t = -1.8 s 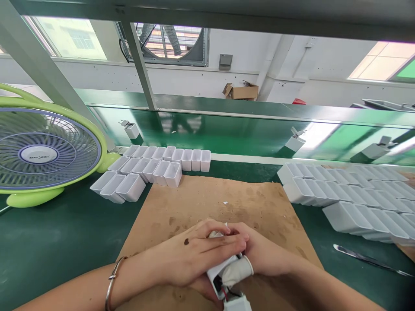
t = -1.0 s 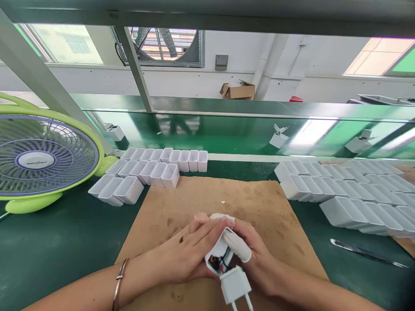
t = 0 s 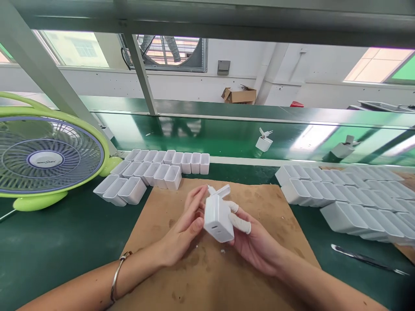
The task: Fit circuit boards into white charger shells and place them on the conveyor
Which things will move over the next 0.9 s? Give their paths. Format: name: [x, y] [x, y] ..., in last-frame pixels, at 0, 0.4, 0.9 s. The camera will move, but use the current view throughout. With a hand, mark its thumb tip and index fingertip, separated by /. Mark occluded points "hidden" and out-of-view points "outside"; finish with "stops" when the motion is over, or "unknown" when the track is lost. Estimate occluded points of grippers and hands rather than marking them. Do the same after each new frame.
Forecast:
white charger with plug cap: [219, 218] [227, 210] [224, 186]
left hand: [200, 219]/[207, 188] [217, 242]/[218, 197] [210, 222]/[206, 186]
right hand: [229, 214]/[221, 206] [235, 207]/[230, 200] [231, 188]/[231, 182]

